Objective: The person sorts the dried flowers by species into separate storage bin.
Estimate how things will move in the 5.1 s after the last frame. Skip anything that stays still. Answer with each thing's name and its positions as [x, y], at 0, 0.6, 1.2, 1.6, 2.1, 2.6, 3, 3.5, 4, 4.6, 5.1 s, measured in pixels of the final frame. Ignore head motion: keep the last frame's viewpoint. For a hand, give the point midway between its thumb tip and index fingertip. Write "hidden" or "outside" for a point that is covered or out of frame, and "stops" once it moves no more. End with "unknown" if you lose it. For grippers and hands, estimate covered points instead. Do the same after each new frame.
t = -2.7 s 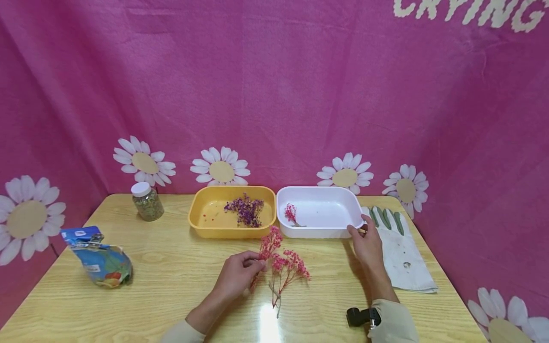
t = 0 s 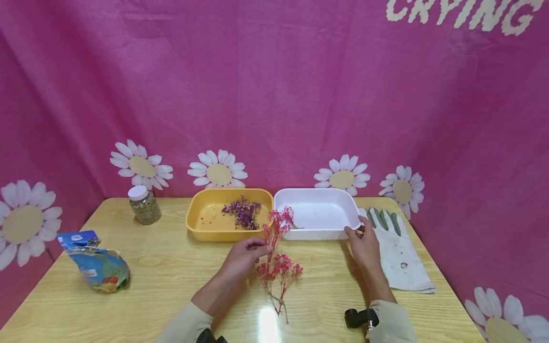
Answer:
narrow pink dried flower sprig: [277, 227] [286, 209] [290, 197] [291, 194] [295, 206] stops
left hand: [274, 243] [285, 221] [292, 206] [294, 201] [292, 202] [290, 217] [286, 234] [281, 256] [278, 267] [282, 283] [281, 286]

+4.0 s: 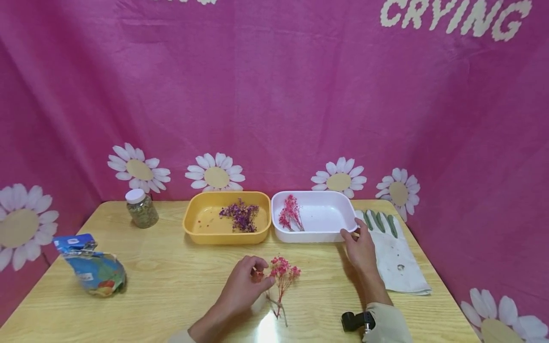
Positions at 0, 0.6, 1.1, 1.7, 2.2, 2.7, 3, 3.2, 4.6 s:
branched pink dried flower sprig: [281, 276] [283, 275] [284, 272] [284, 269] [283, 269] [284, 259] [281, 245] [282, 234] [293, 201]
left hand: [275, 269] [280, 286] [278, 289] [270, 277] [267, 285] [275, 280] [276, 268] [278, 259] [292, 225]

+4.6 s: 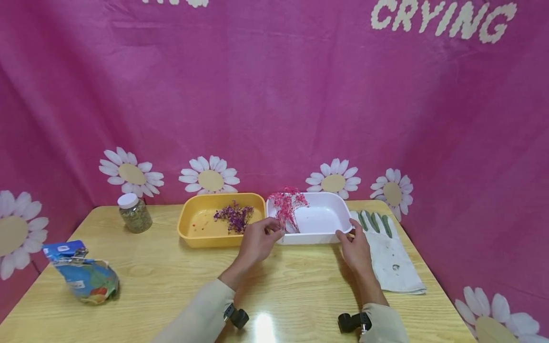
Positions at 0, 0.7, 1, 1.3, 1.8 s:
branched pink dried flower sprig: [287, 203] [295, 199] [296, 210] stops
left hand: [287, 227] [297, 219] [297, 219] [293, 218] [275, 220]

